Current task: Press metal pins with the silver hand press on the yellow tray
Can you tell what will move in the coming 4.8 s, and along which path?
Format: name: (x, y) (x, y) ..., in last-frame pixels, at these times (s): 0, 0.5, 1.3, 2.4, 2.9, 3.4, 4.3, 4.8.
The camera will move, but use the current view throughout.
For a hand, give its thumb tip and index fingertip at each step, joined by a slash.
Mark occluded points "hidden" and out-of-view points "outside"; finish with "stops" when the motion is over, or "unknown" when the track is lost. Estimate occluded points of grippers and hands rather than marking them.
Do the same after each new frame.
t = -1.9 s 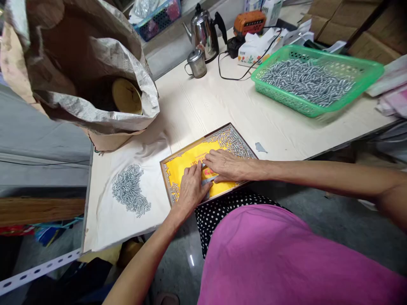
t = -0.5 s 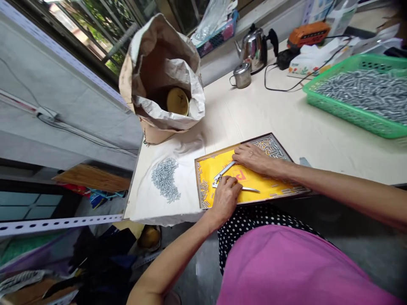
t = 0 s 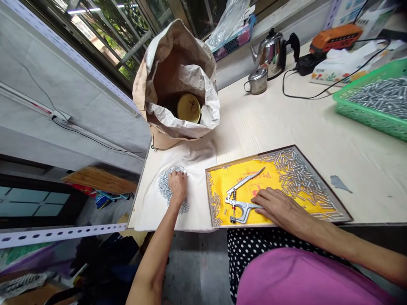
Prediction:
silver hand press: (240, 201) (240, 200) (237, 195) (237, 195) (239, 198) (243, 193) (248, 193) (247, 194)
small metal pin: hidden hidden (190, 193) (183, 196) (226, 206) (225, 207) (240, 205) (246, 211)
left hand: (184, 174)/(183, 174) (184, 177)/(186, 178) (194, 196)/(194, 196) (185, 193)/(183, 195) (230, 209)/(227, 210) (225, 209)/(226, 210) (244, 204)/(237, 210) (254, 208)/(241, 218)
right hand: (256, 208)/(254, 207) (257, 207)/(254, 205) (193, 193)/(189, 193) (185, 194)/(185, 195) (257, 211)/(257, 207) (259, 197)/(257, 199) (266, 196)/(265, 198) (263, 198)/(262, 199)

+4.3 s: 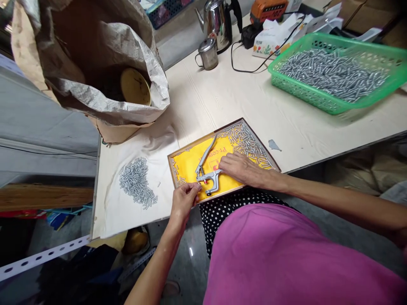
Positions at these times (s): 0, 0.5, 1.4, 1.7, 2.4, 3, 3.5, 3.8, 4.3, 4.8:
silver hand press: (208, 171) (208, 172) (208, 172) (208, 174) (214, 167) (215, 169) (209, 174) (202, 179) (197, 168) (203, 168)
small metal pin: (200, 185) (206, 188) (208, 189) (206, 186) hidden hidden hidden hidden hidden hidden
left hand: (202, 183)/(199, 190) (212, 183)/(203, 196) (215, 185)/(203, 197) (209, 183)/(204, 191) (218, 173)/(213, 158) (215, 171)/(211, 172) (205, 167)/(205, 158) (181, 163)/(181, 159) (158, 186)/(161, 186) (203, 179)/(199, 186)
right hand: (222, 170)/(222, 172) (221, 172)/(220, 174) (219, 172)/(211, 156) (222, 173)/(219, 161) (226, 171)/(220, 156) (220, 165)/(221, 167) (215, 173)/(215, 171) (217, 173)/(218, 178) (218, 168)/(221, 172) (221, 166)/(222, 171)

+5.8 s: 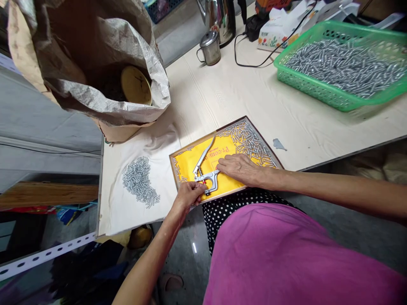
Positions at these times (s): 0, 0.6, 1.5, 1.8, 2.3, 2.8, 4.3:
silver hand press: (206, 171) (207, 171) (214, 171) (215, 168) (216, 168) (202, 174) (205, 175)
left hand: (212, 185)/(204, 193) (213, 185)/(204, 195) (217, 174)/(212, 156) (218, 173)/(214, 163) (217, 171)/(213, 169) (194, 162)/(196, 155) (146, 169)/(148, 171)
right hand: (225, 171)/(223, 173) (221, 170)/(206, 150) (216, 176)/(214, 160) (222, 168)/(220, 161) (220, 163)/(220, 163) (216, 173)/(211, 178) (219, 173)/(220, 176)

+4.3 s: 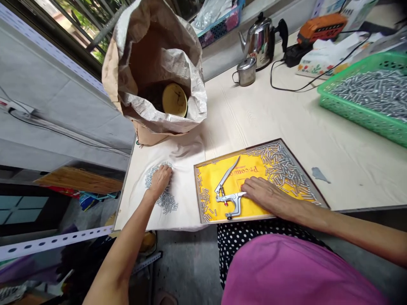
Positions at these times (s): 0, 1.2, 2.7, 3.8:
silver hand press: (229, 192) (230, 191) (233, 192) (240, 191)
left hand: (170, 174)/(170, 177) (232, 206)/(225, 205) (236, 208)/(227, 216) (240, 199)/(240, 179)
right hand: (245, 193)/(245, 196) (248, 193)/(244, 194) (244, 198)/(232, 174) (248, 197)/(243, 178)

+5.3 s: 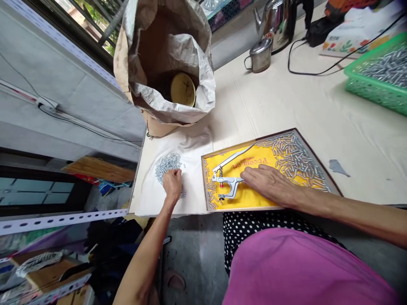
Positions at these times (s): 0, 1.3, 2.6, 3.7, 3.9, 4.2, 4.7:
silver hand press: (229, 175) (236, 177) hidden (247, 178) (249, 176) (249, 179) (231, 174)
left hand: (178, 170)/(180, 171) (239, 189)/(230, 193) (243, 196)/(231, 201) (255, 184)/(251, 167) (254, 181)/(251, 168) (252, 182)/(248, 178) (252, 191)/(252, 190)

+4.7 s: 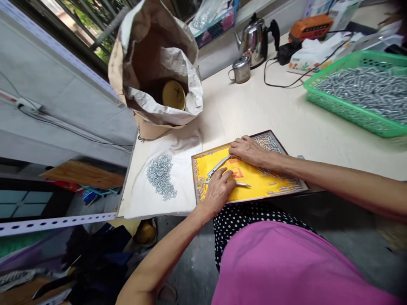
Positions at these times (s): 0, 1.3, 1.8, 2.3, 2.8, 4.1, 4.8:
silver hand press: (219, 173) (219, 179) (219, 173) (219, 173) (219, 173) (216, 173) (232, 171)
small metal pin: hidden hidden (180, 175) (179, 184) (178, 187) (215, 184) (215, 181)
left hand: (236, 186)/(237, 186) (168, 166)/(169, 169) (185, 177)/(184, 177) (179, 184)/(179, 186) (179, 187)/(177, 189) (215, 189)/(215, 187) (217, 181)/(212, 184)
right hand: (232, 155)/(234, 157) (235, 184)/(230, 183) (180, 174)/(182, 175) (178, 181)/(179, 183) (176, 183)/(177, 186) (236, 174)/(233, 178) (252, 171)/(251, 177)

